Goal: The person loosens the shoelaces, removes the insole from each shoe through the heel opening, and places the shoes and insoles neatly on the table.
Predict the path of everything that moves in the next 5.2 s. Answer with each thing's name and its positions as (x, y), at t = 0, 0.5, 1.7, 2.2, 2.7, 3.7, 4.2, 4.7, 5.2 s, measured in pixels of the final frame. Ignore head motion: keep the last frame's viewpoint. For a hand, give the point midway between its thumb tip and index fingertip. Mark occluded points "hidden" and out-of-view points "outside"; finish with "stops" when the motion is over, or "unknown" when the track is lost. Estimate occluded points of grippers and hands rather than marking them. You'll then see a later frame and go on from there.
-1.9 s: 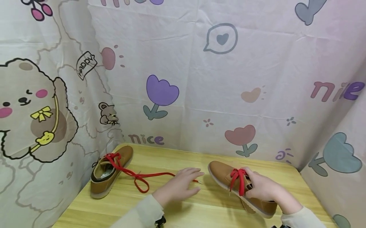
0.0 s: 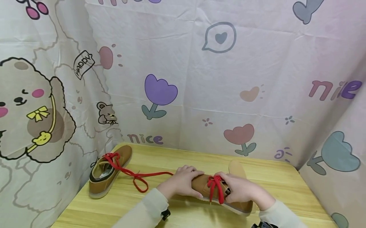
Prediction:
brown leather shoe: (220, 193) (211, 193) (201, 198) stops
red shoelace: (216, 186) (209, 188) (200, 194) (199, 195) (199, 195) (197, 194) stops
left hand: (202, 187) (194, 190) (184, 198) (184, 198) (182, 196) stops
right hand: (215, 193) (207, 194) (199, 199) (199, 200) (213, 199) (212, 192) (199, 181) (191, 186) (196, 183)

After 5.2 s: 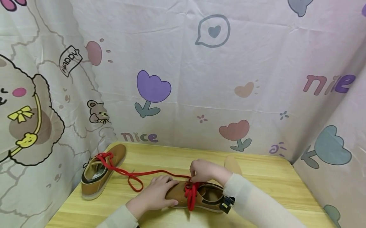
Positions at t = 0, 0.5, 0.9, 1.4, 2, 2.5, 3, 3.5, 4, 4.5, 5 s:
red shoelace: (192, 192) (195, 187) (196, 185) (195, 188) (194, 191) (195, 188) (196, 182) (193, 185) (192, 187) (190, 188) (191, 185)
right hand: (191, 182) (198, 163) (205, 157) (198, 171) (194, 183) (198, 174) (198, 156) (195, 163) (189, 184) (189, 193) (190, 183)

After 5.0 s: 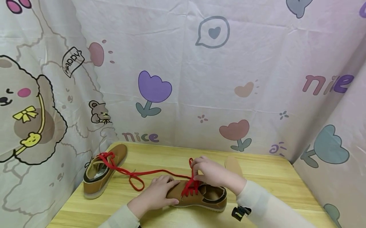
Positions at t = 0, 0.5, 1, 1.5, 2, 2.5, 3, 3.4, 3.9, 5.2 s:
red shoelace: (192, 184) (195, 180) (197, 179) (199, 177) (200, 178) (198, 181) (198, 181) (198, 181) (196, 182) (199, 175)
right hand: (191, 182) (197, 171) (204, 159) (212, 150) (220, 143) (207, 155) (201, 170) (201, 179) (201, 183) (205, 143)

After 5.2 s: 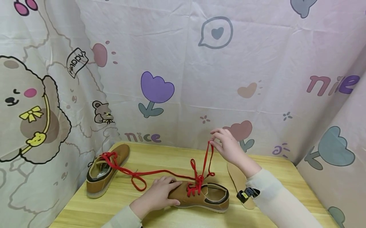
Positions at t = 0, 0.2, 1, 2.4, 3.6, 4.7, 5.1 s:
red shoelace: (201, 176) (201, 175) (202, 174) (195, 178) stops
right hand: (207, 144) (207, 142) (211, 137) (197, 186) (201, 180) (197, 184) (199, 177)

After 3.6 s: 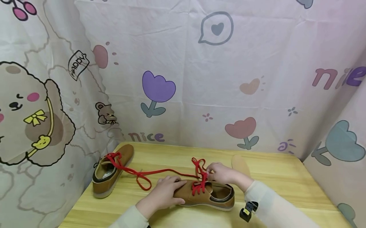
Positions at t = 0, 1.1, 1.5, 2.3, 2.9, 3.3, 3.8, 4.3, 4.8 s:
red shoelace: (201, 176) (198, 179) (200, 178) (206, 175) (210, 169) (212, 168) (212, 181) (213, 178) (213, 177)
right hand: (205, 179) (201, 183) (202, 176) (207, 153) (216, 134) (224, 133) (227, 162) (223, 173) (220, 180)

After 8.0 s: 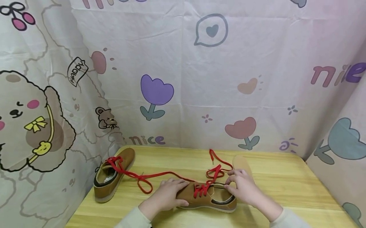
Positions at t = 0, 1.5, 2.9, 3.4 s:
left hand: (186, 196) (184, 186) (192, 191) (194, 185)
right hand: (223, 189) (223, 198) (215, 193) (212, 197)

